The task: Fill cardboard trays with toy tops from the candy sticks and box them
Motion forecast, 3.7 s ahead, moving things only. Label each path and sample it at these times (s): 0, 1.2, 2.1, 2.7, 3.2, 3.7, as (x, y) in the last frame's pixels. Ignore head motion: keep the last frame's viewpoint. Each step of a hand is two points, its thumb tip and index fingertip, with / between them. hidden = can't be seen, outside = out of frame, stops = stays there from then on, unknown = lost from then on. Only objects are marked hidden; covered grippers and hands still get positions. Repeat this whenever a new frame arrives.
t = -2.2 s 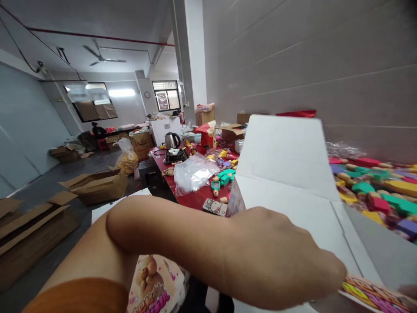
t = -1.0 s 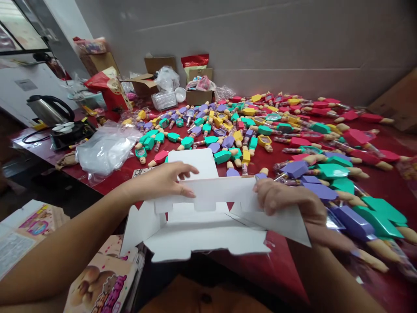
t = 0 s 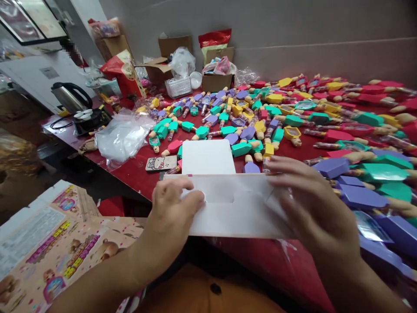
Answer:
white cardboard display box with printed outside: (225, 198) (279, 194) (287, 202) outside (352, 245) (274, 190)
left hand: (195, 201)/(200, 196) (289, 238)/(278, 206) (339, 249)/(329, 222) outside/(414, 235) outside/(365, 228) (251, 299)/(289, 285)

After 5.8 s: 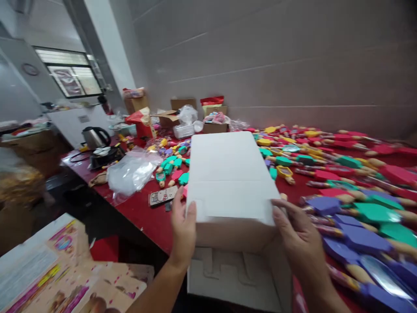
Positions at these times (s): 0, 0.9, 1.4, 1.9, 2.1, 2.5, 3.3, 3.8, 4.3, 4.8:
white cardboard display box with printed outside: (231, 217) (231, 211) (235, 199) (239, 188) (230, 197) (215, 183) (233, 194) stops
brown and peach cardboard insert: hidden hidden hidden hidden hidden hidden hidden (398, 256) (309, 242) (304, 234)
left hand: (190, 197)/(181, 186) (194, 206)/(186, 205) unknown
right hand: (266, 202)/(269, 194) (264, 211)/(259, 198) (399, 266)/outside outside unknown

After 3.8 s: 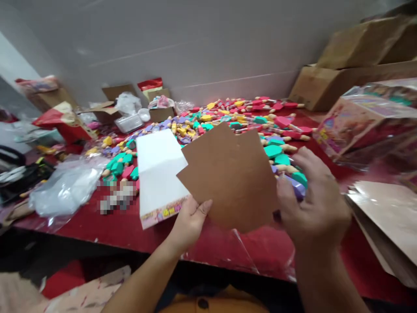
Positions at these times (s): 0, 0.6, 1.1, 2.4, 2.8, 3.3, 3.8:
brown and peach cardboard insert: (231, 178) (197, 191) (190, 187) (173, 223) (172, 217) (178, 220) (153, 219)
left hand: (215, 197)/(215, 188) (201, 194)/(197, 186) (161, 181)/(151, 173) (149, 248)/(152, 235) (153, 226)/(160, 219) (171, 222)/(170, 211) (144, 218)/(147, 210)
right hand: (270, 180)/(278, 153) (198, 204)/(201, 192) (215, 182)/(231, 157) (214, 209)/(210, 200) (188, 210)/(186, 209) (179, 210)/(180, 210) (156, 217)/(156, 212)

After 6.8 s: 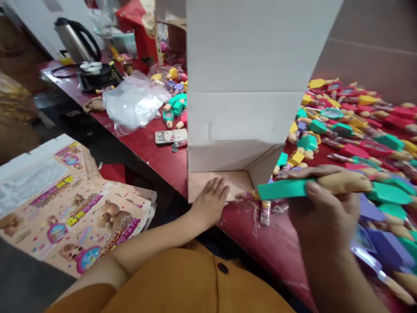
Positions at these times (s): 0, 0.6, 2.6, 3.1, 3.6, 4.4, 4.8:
green bear-top candy stick: (303, 187) (198, 156) (188, 145) (188, 145) (188, 145) (188, 145) hidden
green bear-top candy stick: hidden hidden (208, 159) (192, 158) stops
green bear-top candy stick: hidden hidden hidden hidden (265, 129) (270, 191) (205, 175)
left hand: (228, 201)/(227, 187) (221, 194)/(223, 181) (221, 195)/(220, 186) (218, 192)/(221, 178) (217, 194)/(221, 182) (247, 210)/(247, 198) (198, 147)/(197, 142)
right hand: (287, 171)/(298, 170) (195, 153)/(201, 146) (200, 170)/(199, 171) (242, 145)/(243, 145) (255, 136)/(251, 138) (309, 170)/(286, 171) (211, 159)/(218, 162)

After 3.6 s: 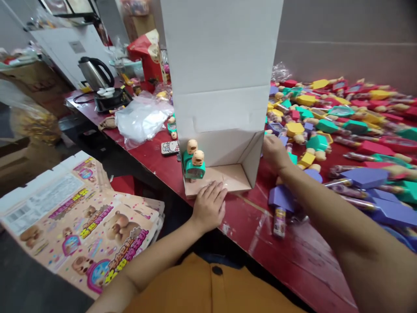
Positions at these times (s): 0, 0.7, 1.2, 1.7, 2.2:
green bear-top candy stick: (195, 166) (195, 166) (195, 166) (191, 157) (189, 157)
green bear-top candy stick: (268, 134) (277, 195) (208, 181) (186, 174) (191, 173)
left hand: (223, 201)/(227, 189) (255, 217)/(254, 204) (200, 154)/(200, 150) (193, 151)/(196, 146) (190, 152)/(196, 148)
right hand: (258, 142)/(255, 144) (314, 171)/(292, 175) (213, 166)/(220, 168) (177, 172)/(187, 171) (214, 176)/(220, 166)

